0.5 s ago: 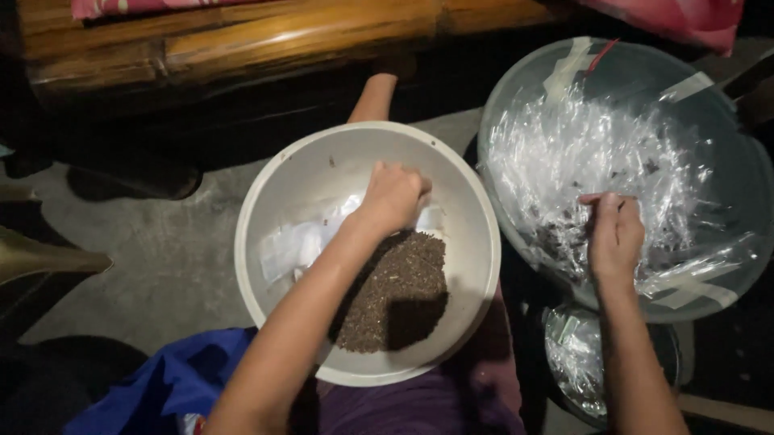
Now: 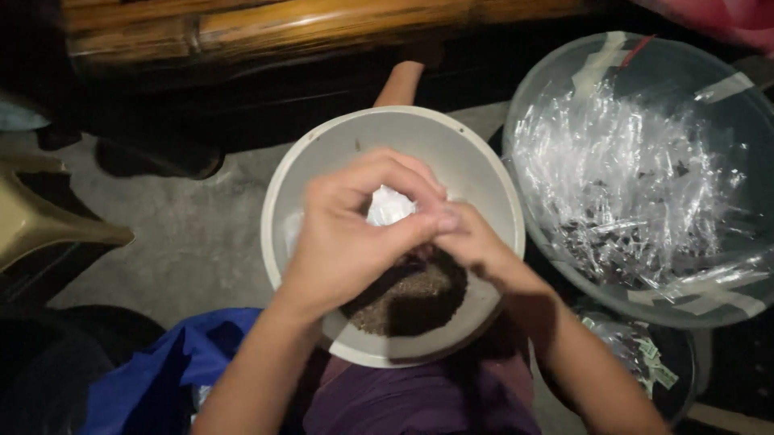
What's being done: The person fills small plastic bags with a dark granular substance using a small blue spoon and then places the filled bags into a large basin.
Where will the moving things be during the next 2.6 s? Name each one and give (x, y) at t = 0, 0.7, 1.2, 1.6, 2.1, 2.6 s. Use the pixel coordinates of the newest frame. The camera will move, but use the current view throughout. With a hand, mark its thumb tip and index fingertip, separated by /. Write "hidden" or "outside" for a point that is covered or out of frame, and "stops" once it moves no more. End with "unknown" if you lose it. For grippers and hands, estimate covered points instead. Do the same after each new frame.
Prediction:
small blue spoon: hidden (470, 230) (525, 215) (570, 202) (517, 238) (495, 223)
small clear plastic bag: (438, 238) (425, 303) (451, 256) (471, 219) (453, 232) (465, 231)
left hand: (448, 224)/(441, 210) (468, 279)/(441, 251) (480, 226)/(452, 207) (414, 215)/(419, 222) (431, 230)/(426, 236) (444, 256)/(459, 258)
right hand: (423, 235)/(418, 234) (478, 211)/(463, 221) (414, 260)/(414, 241) (527, 196)/(517, 196) (475, 224)/(473, 230) (483, 213)/(473, 220)

